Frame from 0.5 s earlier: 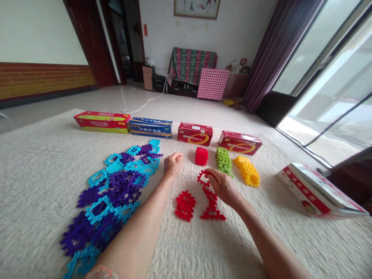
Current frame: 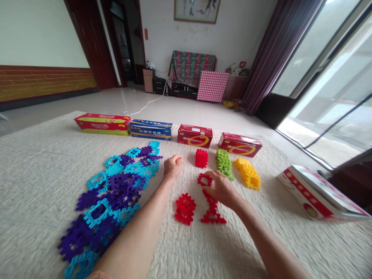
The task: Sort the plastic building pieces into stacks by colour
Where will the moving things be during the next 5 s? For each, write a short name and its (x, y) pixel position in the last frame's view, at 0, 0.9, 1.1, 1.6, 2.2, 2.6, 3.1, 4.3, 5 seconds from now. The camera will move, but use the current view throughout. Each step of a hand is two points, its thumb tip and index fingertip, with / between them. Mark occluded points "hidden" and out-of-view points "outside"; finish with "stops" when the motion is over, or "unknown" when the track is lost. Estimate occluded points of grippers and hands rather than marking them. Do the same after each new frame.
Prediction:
red square frame piece: (205, 180) (201, 162) (201, 162) hidden hidden hidden hidden hidden hidden
red square window piece: (186, 204) (186, 204) (186, 204) (185, 205) (203, 179) (203, 179) (204, 180) (201, 165) hidden
red square window piece: (184, 216) (184, 216) (184, 216) (184, 216) (184, 216) (184, 216) (184, 216) (184, 216) (193, 193)
left hand: (178, 161)/(183, 158) (178, 161)/(183, 158) (178, 161)/(183, 157) (177, 160)/(181, 156) (177, 160)/(182, 157) (177, 160)/(182, 157) (177, 160)/(182, 157) (177, 160)/(182, 156) (178, 176)/(186, 173)
right hand: (207, 187)/(205, 179) (203, 168)/(202, 157) (202, 173)/(197, 169) (189, 218)/(182, 204) (206, 184)/(205, 171) (211, 187)/(200, 175) (210, 186)/(200, 178) (201, 188)/(196, 185) (201, 197)/(194, 195)

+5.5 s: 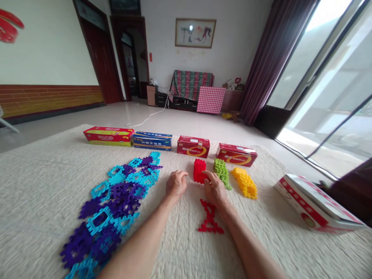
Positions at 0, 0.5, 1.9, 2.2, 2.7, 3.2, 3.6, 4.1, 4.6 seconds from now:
red triangle piece: (208, 209) (208, 209) (206, 207) (208, 206) (201, 179) (198, 180) (199, 182) (199, 182) hidden
red triangle piece: (210, 226) (210, 226) (210, 226) (210, 226) (210, 226) (210, 226) (210, 226) (204, 206) (196, 183)
left hand: (182, 177)/(188, 175) (182, 177)/(188, 176) (184, 183)/(190, 184) (183, 184)/(190, 184) (182, 181)/(189, 179) (182, 181)/(189, 179) (182, 180)/(188, 179) stops
right hand: (207, 181)/(202, 173) (206, 180)/(204, 170) (209, 210)/(213, 212) (211, 210)/(214, 213) (202, 183)/(201, 174) (205, 182)/(203, 175) (216, 214)/(204, 204) (206, 208)/(202, 199) (202, 187)/(200, 177)

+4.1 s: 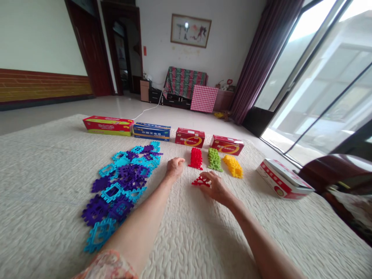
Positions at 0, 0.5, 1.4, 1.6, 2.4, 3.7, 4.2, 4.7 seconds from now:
red triangle piece: (201, 181) (194, 165) stops
heap of purple and light blue pieces: (127, 181) (127, 181) (127, 181) (127, 181) (129, 178) (121, 188) (127, 184) (128, 182)
left hand: (179, 163)/(185, 161) (181, 162)/(186, 161) (184, 170)/(189, 169) (175, 165)/(181, 165) (127, 155)/(127, 149) (108, 177)/(113, 167) (110, 184)/(111, 174) (113, 183)/(118, 172)
right hand: (203, 185)/(200, 178) (198, 169)/(197, 161) (198, 168)/(195, 162) (198, 169)/(193, 163) (150, 148)/(153, 143) (125, 209)/(125, 186) (108, 244)/(110, 201) (120, 217)/(121, 191)

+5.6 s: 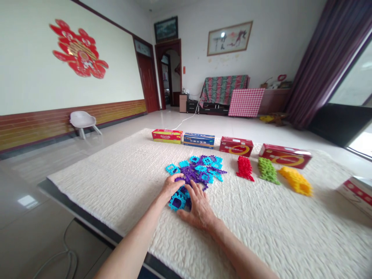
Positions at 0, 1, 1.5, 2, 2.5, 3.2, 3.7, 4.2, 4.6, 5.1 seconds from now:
heap of purple and light blue pieces: (194, 177) (203, 166) (204, 169) (203, 170) (204, 168) (203, 170) stops
left hand: (183, 181)/(183, 174) (198, 156)/(199, 151) (197, 154)/(202, 150) (184, 165)/(180, 160) (191, 170)/(186, 160) (181, 164)/(183, 158) (197, 161)/(196, 155) (188, 177)/(188, 169) (188, 178)/(192, 167) (190, 176)/(195, 166)
right hand: (181, 211)/(185, 185) (195, 174)/(197, 160) (212, 169)/(211, 162) (191, 197)/(189, 186) (204, 179)/(202, 171) (201, 185)/(197, 176) (203, 181)/(200, 174) (214, 175)/(215, 169) stops

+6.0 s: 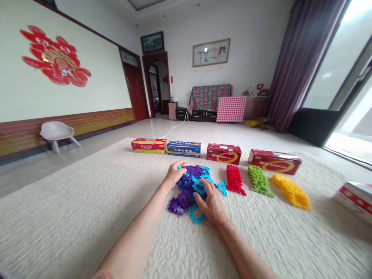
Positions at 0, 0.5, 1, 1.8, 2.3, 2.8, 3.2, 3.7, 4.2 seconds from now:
heap of purple and light blue pieces: (193, 188) (190, 187) (190, 186) (190, 182) (189, 179) (187, 180) (189, 183) (186, 183) (186, 184)
left hand: (187, 170)/(187, 162) (175, 162)/(179, 161) (182, 169)/(180, 167) (181, 170)/(182, 167) (180, 169)/(181, 168) (178, 167)/(180, 167) (181, 163)/(184, 164) (185, 164)/(188, 165) (185, 165)/(188, 165)
right hand: (197, 192)/(199, 181) (209, 184)/(211, 177) (204, 188)/(206, 180) (202, 190)/(205, 181) (198, 195)/(199, 184) (198, 171)/(199, 166) (198, 174)/(199, 169) (190, 177)/(190, 172) (208, 177)/(198, 173)

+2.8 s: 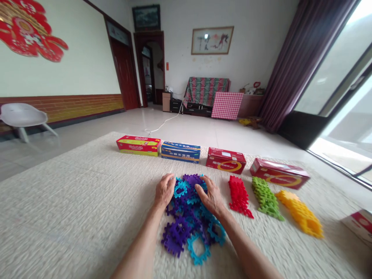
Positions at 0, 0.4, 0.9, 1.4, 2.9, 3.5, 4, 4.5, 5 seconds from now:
small light blue toothed piece: hidden hidden hidden hidden hidden (199, 192) (197, 192) (209, 179) (210, 177)
left hand: (174, 178)/(176, 176) (178, 173)/(180, 172) (182, 174)/(185, 174) (182, 175)/(184, 174) (191, 185)/(197, 182) (184, 184)/(192, 179) (187, 186)/(198, 185) (184, 188)/(194, 193) (185, 188)/(194, 193)
right hand: (197, 185)/(199, 178) (197, 188)/(198, 181) (189, 194)/(189, 186) (208, 191)/(197, 185) (210, 185)/(207, 176) (207, 189)/(201, 188) (203, 193)/(198, 188) (214, 181)/(209, 178) (220, 196)/(206, 188)

